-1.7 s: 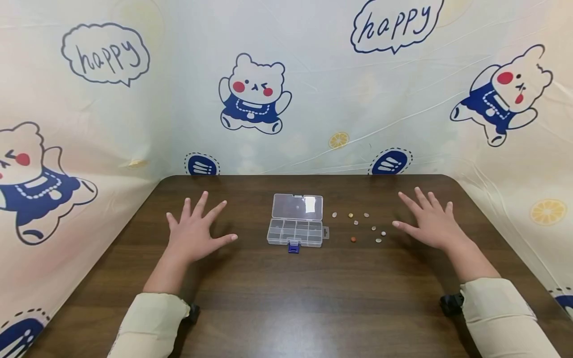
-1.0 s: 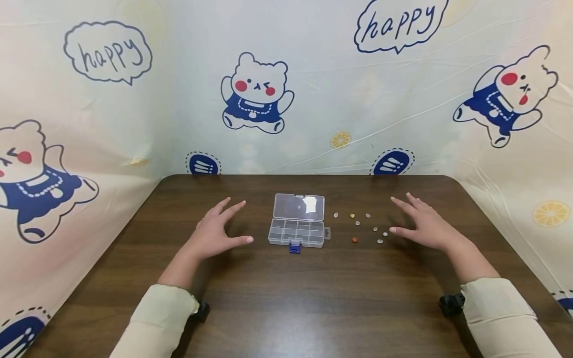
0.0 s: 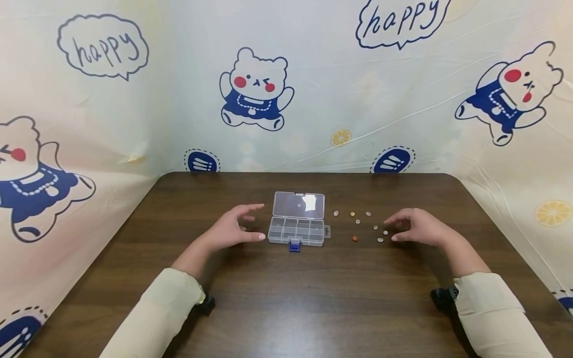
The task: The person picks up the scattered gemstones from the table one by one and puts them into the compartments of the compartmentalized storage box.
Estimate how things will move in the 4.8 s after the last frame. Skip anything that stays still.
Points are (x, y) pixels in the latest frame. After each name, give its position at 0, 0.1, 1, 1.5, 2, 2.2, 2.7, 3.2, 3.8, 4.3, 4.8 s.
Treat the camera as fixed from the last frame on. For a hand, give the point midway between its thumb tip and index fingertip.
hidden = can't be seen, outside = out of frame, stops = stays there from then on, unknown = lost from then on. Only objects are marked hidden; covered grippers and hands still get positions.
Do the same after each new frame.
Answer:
small pale gemstone: (386, 233) (386, 233) (384, 234) (385, 234) (385, 231) (382, 229) (369, 222) (360, 220) (351, 217) (339, 219) (330, 218)
left hand: (255, 221) (257, 222) (265, 225) stops
right hand: (381, 232) (380, 233) (377, 236) (377, 236) (378, 233) (376, 230) (361, 226) (352, 223) (344, 220) (331, 219) (322, 220)

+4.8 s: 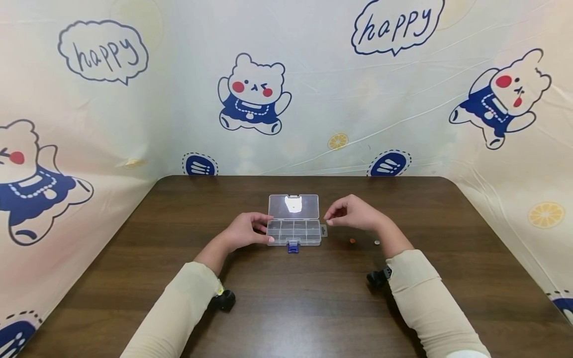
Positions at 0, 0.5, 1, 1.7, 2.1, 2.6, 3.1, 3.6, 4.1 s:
small pale gemstone: (327, 221) (320, 219) (316, 215) (313, 216) (313, 219) (310, 232) stops
right hand: (319, 222) (312, 221) (307, 216) (305, 218) (305, 221) (304, 222) (306, 220) (308, 222) (312, 222)

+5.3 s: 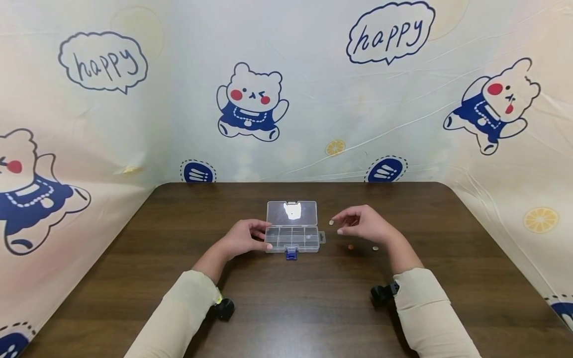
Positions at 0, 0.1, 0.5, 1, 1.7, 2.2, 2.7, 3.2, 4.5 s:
small whitish gemstone: (375, 249) (375, 249) (375, 249) (375, 249) (375, 249) (375, 249) (375, 249) (375, 246) (367, 237)
right hand: (328, 227) (331, 227) (340, 229) (350, 232) (363, 238) (368, 242) (369, 246) (366, 249) (359, 239)

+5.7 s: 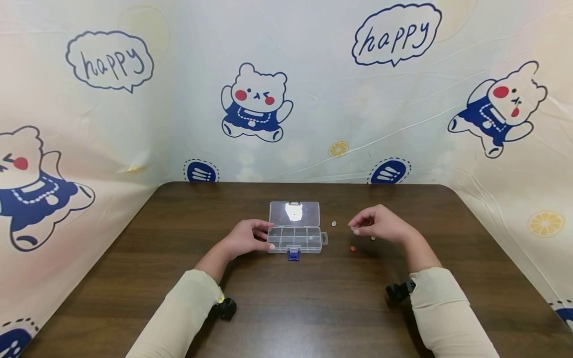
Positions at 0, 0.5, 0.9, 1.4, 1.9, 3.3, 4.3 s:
small whitish gemstone: (353, 229) (345, 224) (337, 223) (331, 222) (324, 221) (308, 225) (304, 232)
right hand: (345, 230) (337, 227) (329, 225) (322, 224) (316, 223) (299, 226) (294, 232)

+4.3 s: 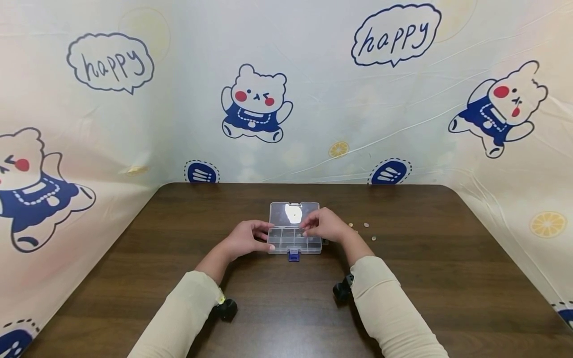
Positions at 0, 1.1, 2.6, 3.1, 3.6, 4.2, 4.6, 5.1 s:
right hand: (294, 233) (297, 234) (306, 234) (311, 233) (317, 233) (326, 232) (334, 231) (344, 226)

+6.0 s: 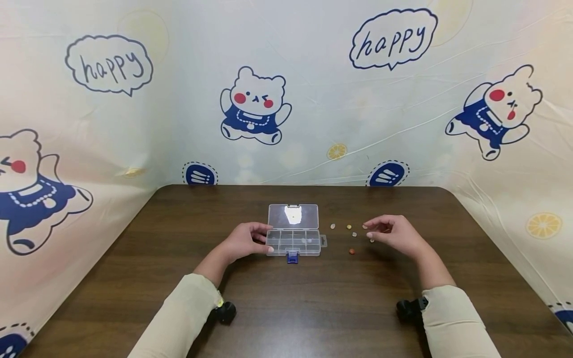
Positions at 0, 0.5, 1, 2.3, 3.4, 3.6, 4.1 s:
small grayish gemstone: (372, 241) (372, 241) (372, 241) (371, 240) (363, 236) (360, 236) (355, 233)
right hand: (358, 232) (367, 234) (367, 238) (364, 243) (356, 237) (354, 237) (348, 235)

